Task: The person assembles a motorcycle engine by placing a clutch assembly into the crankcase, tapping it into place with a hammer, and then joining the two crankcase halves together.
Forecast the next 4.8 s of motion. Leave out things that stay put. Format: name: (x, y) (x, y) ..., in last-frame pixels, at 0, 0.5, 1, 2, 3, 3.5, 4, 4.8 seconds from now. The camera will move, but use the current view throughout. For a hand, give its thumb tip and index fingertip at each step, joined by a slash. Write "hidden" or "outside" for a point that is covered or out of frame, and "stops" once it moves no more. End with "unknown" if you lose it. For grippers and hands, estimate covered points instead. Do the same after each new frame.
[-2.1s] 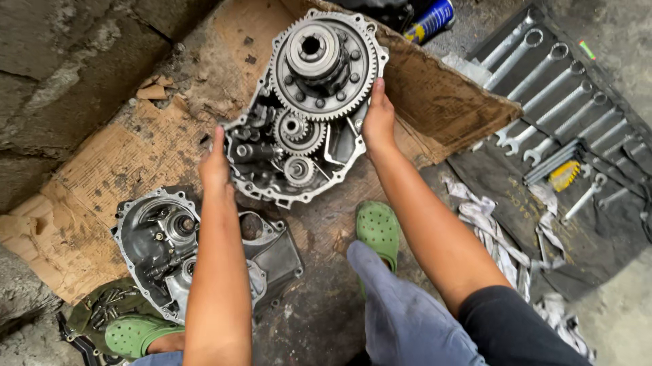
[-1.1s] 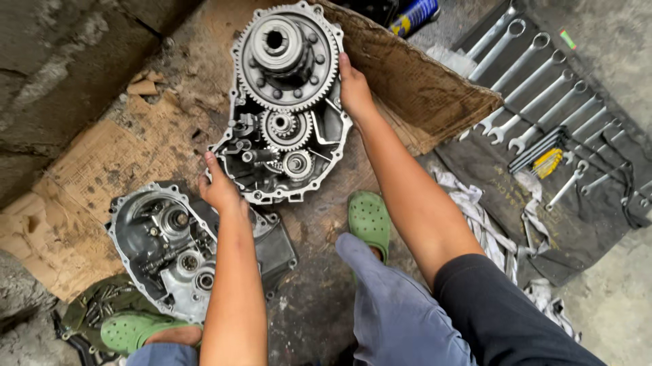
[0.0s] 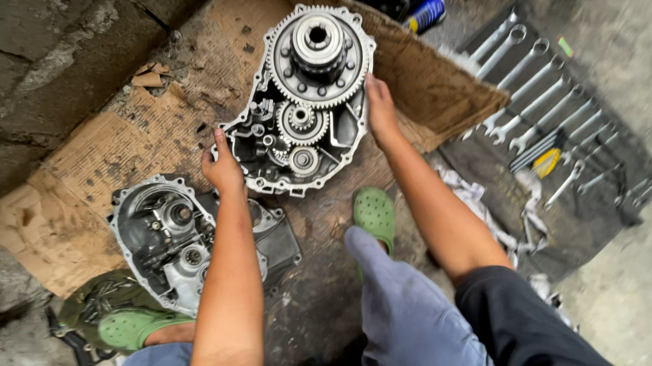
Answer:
black rubber mallet: hidden (458, 270) (473, 253) (375, 13) (349, 24) (300, 88) (299, 73) (382, 16)
right hand: (375, 86)/(369, 82) (450, 282)/(465, 259) (477, 263)/(486, 265) (397, 39)/(401, 44) (368, 57)/(364, 83) (322, 108)/(346, 134) (334, 80)/(351, 114) (420, 28)/(416, 65)

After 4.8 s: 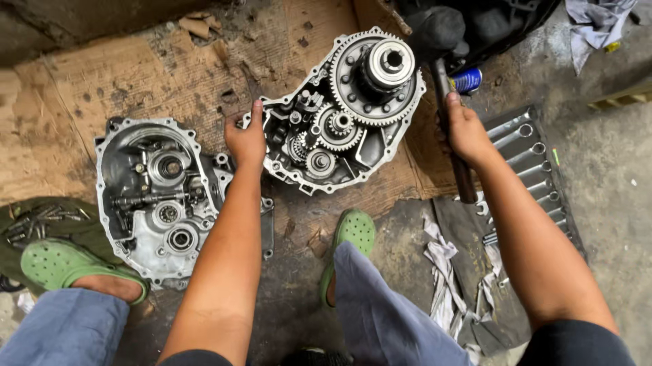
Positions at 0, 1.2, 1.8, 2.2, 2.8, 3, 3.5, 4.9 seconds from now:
crankcase half with gears: (341, 117) (334, 106) stops
empty aluminium crankcase half: (166, 201) (166, 201) (166, 201) (166, 201) (169, 200) (171, 197) (152, 181) (262, 323)
black rubber mallet: (441, 71) (485, 255) hidden hidden hidden hidden hidden hidden
left hand: (260, 96)/(246, 108) (72, 271)/(94, 275) (138, 313)/(174, 300) (131, 318)/(163, 303) (125, 295)/(166, 272) (118, 281)/(169, 257) (91, 229)/(127, 196) (197, 249)/(248, 256)
right hand: (469, 95)/(451, 123) (481, 244)/(482, 245) (226, 290)/(227, 279) (176, 305)/(179, 276) (230, 243)/(214, 231) (228, 231)/(216, 221) (124, 271)/(130, 231) (175, 234)/(263, 172)

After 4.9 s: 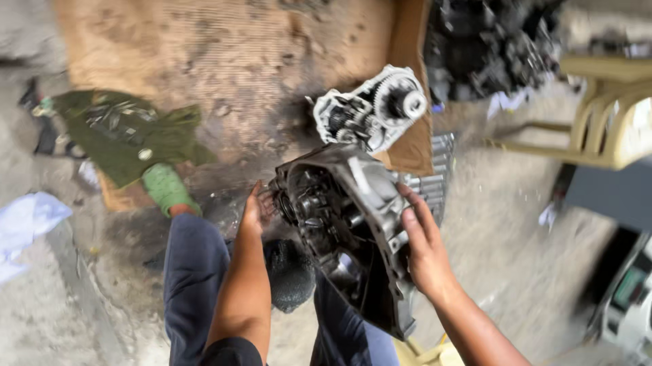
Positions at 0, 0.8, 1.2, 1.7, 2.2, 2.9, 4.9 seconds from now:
empty aluminium crankcase half: (348, 232) (499, 232) (455, 160) (425, 129) (413, 125) (425, 138) (360, 137)
left hand: (256, 174)/(279, 184) (333, 168)/(352, 165) (295, 129)/(314, 126) (299, 128)/(305, 124) (290, 132)/(296, 130) (305, 123)/(303, 131) unknown
right hand: (404, 215)/(399, 190) (600, 281)/(598, 211) (579, 133)/(536, 129) (509, 73)/(472, 88) (481, 70)/(453, 83) (497, 105)/(464, 111) (307, 211)/(316, 183)

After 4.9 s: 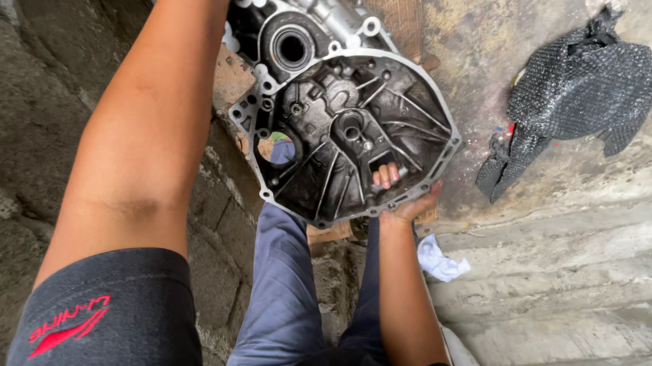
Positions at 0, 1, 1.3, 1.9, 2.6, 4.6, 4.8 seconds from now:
empty aluminium crankcase half: (336, 117) (338, 123) (348, 145) (274, 188) (331, 99) stops
right hand: (437, 184)/(403, 159) (441, 193)/(407, 163) (445, 213)/(413, 182) (414, 215)/(377, 201) (457, 160)/(414, 139) (429, 138)/(411, 123) (426, 115)/(430, 114)

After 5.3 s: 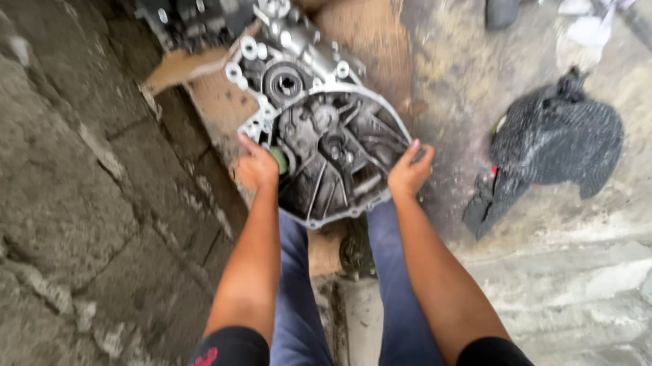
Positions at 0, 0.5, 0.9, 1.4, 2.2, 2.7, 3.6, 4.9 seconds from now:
crankcase half with gears: hidden hidden (338, 72) (333, 79) hidden hidden (364, 68) hidden
empty aluminium crankcase half: (324, 132) (316, 122) (290, 119) (280, 118) (315, 134) (317, 130) (312, 103) (324, 137)
left hand: (244, 134)/(258, 155) (236, 110)/(244, 140) (209, 103)/(217, 136) (195, 102)/(202, 103) (238, 123)/(248, 142) (238, 117)/(246, 141) (245, 59)/(239, 98) (255, 127)/(259, 140)
right hand: (419, 140)/(421, 145) (408, 145)/(410, 152) (380, 154)/(385, 158) (361, 160)/(371, 162) (407, 162)/(408, 165) (405, 148)/(417, 148) (392, 146)/(396, 151) (383, 102)/(396, 107)

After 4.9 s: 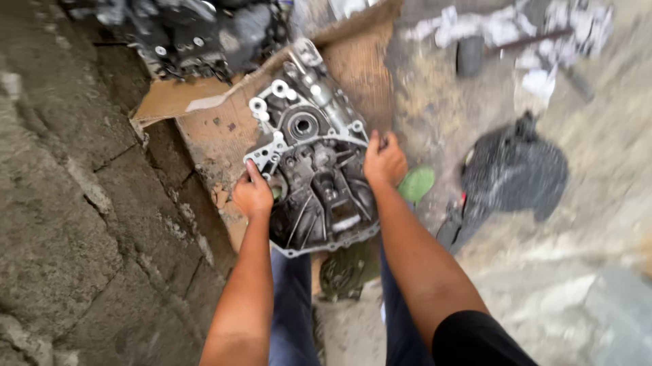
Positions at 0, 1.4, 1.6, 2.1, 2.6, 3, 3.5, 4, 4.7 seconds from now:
crankcase half with gears: hidden (272, 103) (273, 110) (272, 105) (271, 106) (269, 107) (271, 111) (263, 109) (252, 147)
empty aluminium crankcase half: (318, 171) (321, 180) (321, 181) (324, 177) (321, 176) (321, 178) (321, 180) (317, 185) (317, 186)
left hand: (250, 160)/(251, 171) (264, 180)/(263, 190) (263, 184)/(261, 192) (265, 183)/(263, 193) (266, 183)/(264, 193) (268, 187)/(267, 197) (271, 189)/(267, 197) (264, 187)/(263, 198) (255, 183)/(264, 199)
right hand: (375, 142)/(386, 145) (376, 138)/(383, 133) (376, 137)/(379, 136) (378, 138)/(381, 136) (379, 136)/(383, 137) (379, 139)/(382, 137) (377, 137)/(379, 136) (370, 137)/(374, 132) (294, 62)/(301, 75)

